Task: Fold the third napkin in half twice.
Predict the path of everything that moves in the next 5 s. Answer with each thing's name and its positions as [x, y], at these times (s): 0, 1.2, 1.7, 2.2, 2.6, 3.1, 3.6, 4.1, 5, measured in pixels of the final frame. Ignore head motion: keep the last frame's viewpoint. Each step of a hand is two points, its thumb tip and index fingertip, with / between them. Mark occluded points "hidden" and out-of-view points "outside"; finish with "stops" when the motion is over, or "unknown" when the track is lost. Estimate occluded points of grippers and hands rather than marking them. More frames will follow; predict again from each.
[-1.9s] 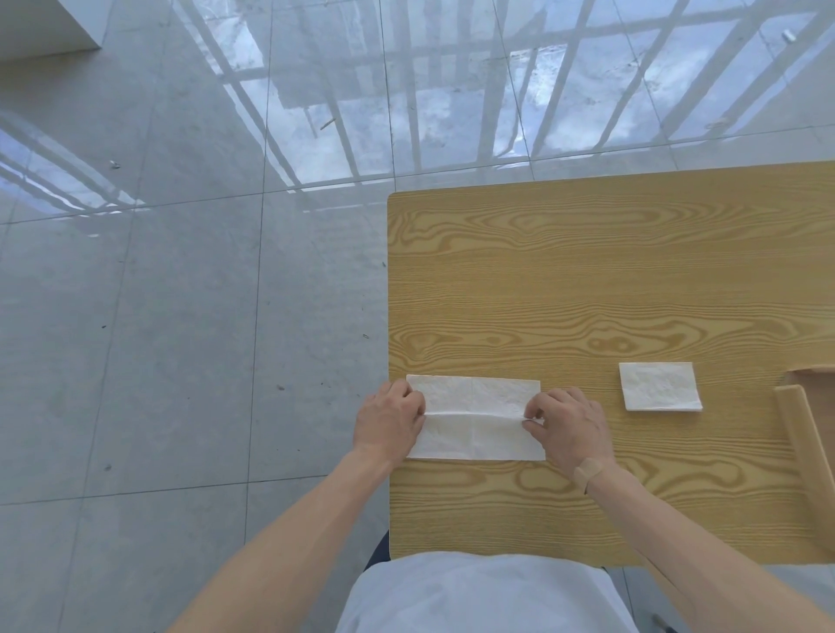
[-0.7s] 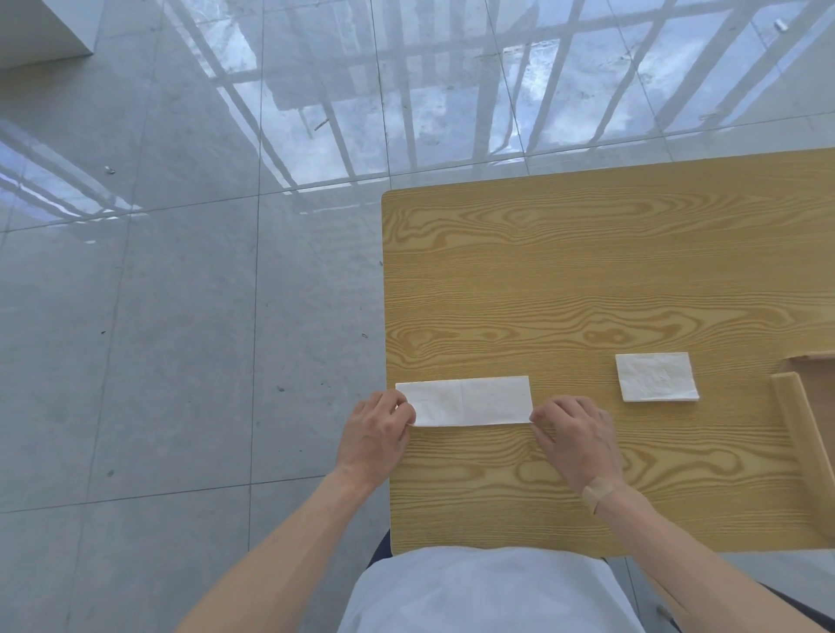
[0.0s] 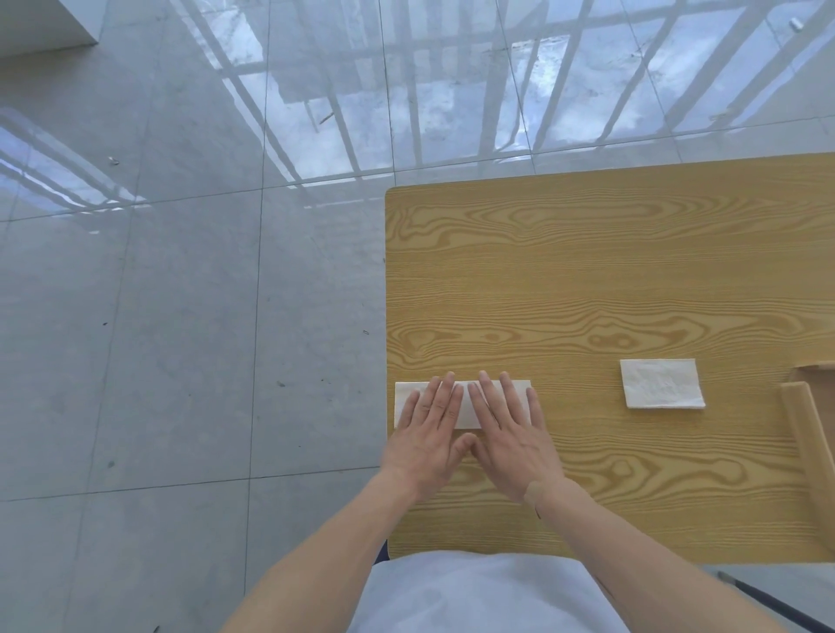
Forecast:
white paper napkin: [463, 403] [471, 405] [469, 405] [465, 405] [468, 403] [502, 400] [510, 400] [508, 399] [488, 403]
left hand: [473, 433]/[455, 384] [421, 418]/[415, 381] [418, 405]/[420, 367] [412, 411]/[412, 394] [419, 397]/[417, 369] [488, 393]/[482, 359] [517, 399]/[506, 364] [522, 407]/[509, 373] [468, 398]/[464, 376]
right hand: [470, 432]/[478, 385] [537, 455]/[558, 409] [537, 455]/[558, 409] [538, 456]/[558, 408] [538, 456]/[558, 408] [536, 457]/[558, 408] [536, 455]/[557, 408] [537, 455]/[556, 407] [494, 420]/[496, 377]

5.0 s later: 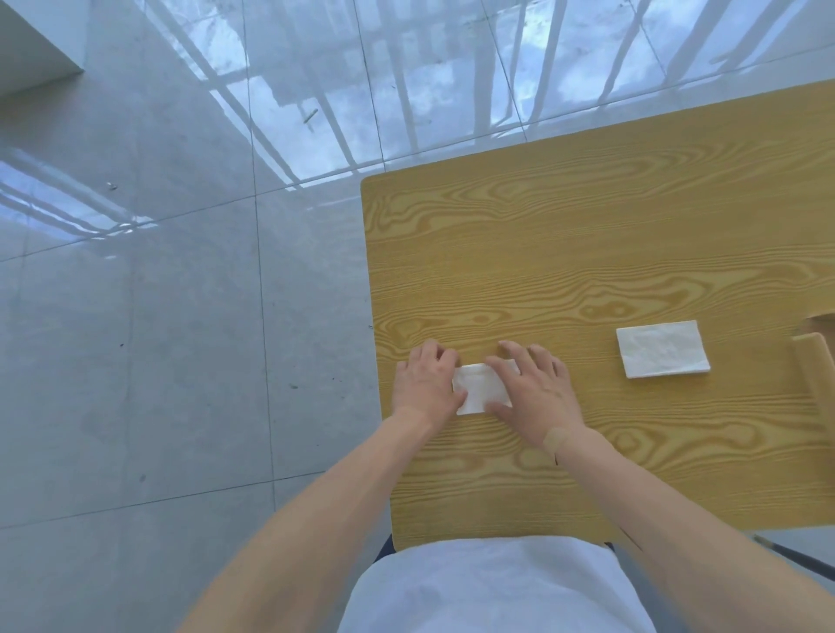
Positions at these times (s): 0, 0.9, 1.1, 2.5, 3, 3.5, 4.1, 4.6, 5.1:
white paper napkin: [481, 388] [482, 404] [480, 413] [580, 405] [680, 384] [675, 357] [667, 349] stops
left hand: [460, 385]/[455, 363] [455, 411]/[455, 405] [448, 417]/[449, 412] [539, 410]/[536, 414] [636, 390]/[634, 393] [630, 365]/[627, 370] [627, 357]/[627, 361] [628, 357]/[627, 360] [630, 352]/[621, 355]
right hand: [490, 404]/[488, 360] [506, 412]/[507, 404] [512, 423]/[508, 414] [619, 409]/[622, 409] [724, 384]/[731, 386] [716, 355]/[721, 356] [708, 349]/[712, 351] [705, 349]/[710, 351] [702, 344]/[713, 338]

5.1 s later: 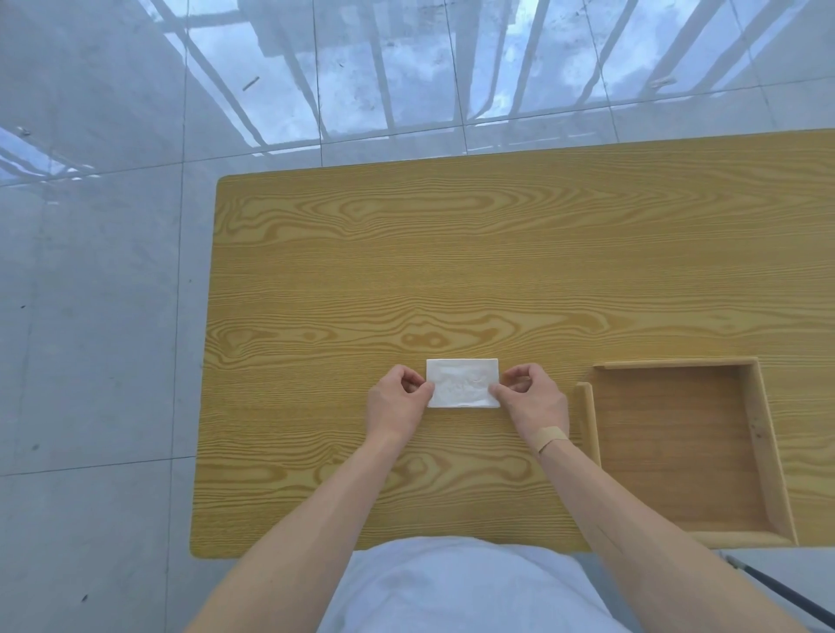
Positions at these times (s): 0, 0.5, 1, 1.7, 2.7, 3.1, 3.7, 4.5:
stack of folded white napkins: hidden hidden [462, 389] [454, 411] [460, 415] [461, 416] [450, 419] [464, 431]
left hand: [431, 383]/[423, 385] [441, 377]/[433, 354] [436, 382]/[434, 362] [424, 421]/[429, 405] [428, 426]/[436, 403] [427, 423]/[433, 414] [424, 424]/[424, 412] [428, 422]/[431, 413]
right hand: [492, 383]/[505, 377] [480, 383]/[491, 352] [485, 387]/[489, 369] [474, 424]/[471, 407] [476, 432]/[469, 414] [486, 428]/[479, 414] [484, 435]/[477, 419] [499, 441]/[499, 434]

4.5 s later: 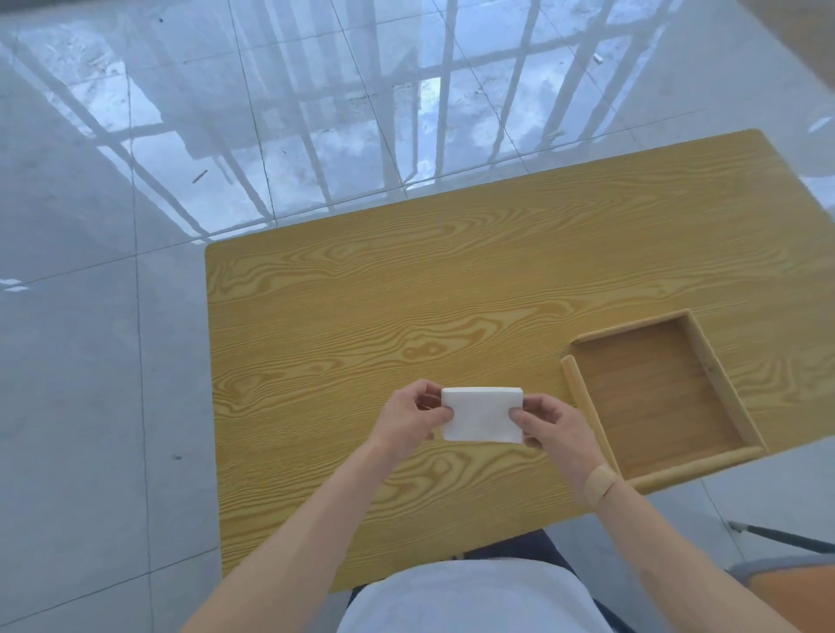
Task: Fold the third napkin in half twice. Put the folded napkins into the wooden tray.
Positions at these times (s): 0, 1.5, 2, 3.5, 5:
stack of folded white napkins: [481, 414] [765, 483] [715, 430] [678, 428] [662, 424]
left hand: [449, 412]/[450, 403] [734, 478]/[719, 471] [687, 429]/[672, 423] [651, 427]/[634, 402] [646, 455]/[623, 405]
right hand: [514, 413]/[512, 409] [819, 488]/[815, 483] [751, 425]/[751, 423] [708, 418]/[706, 399] [703, 448]/[677, 394]

